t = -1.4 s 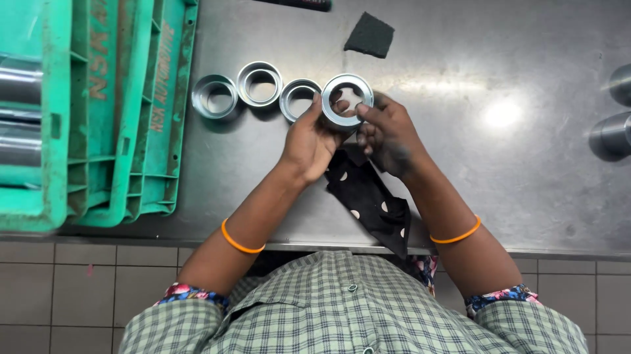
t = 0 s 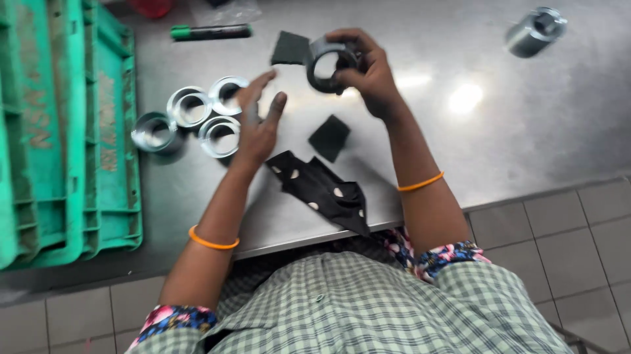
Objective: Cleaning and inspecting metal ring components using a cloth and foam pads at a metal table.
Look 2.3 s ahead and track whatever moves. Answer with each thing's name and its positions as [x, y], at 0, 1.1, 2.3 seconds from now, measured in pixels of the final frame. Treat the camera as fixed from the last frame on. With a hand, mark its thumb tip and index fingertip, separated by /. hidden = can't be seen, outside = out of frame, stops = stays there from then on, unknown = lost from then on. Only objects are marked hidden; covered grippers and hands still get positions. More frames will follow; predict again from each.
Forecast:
shiny metal ring: [332, 66] [303, 90] [323, 140]
black polka-dot cloth: [320, 192] [320, 192] [343, 158]
left hand: [285, 97]/[275, 75] [311, 110]/[304, 93] [336, 149]/[320, 139]
right hand: [343, 70]/[330, 38] [298, 88]/[292, 62] [303, 70]/[289, 95]

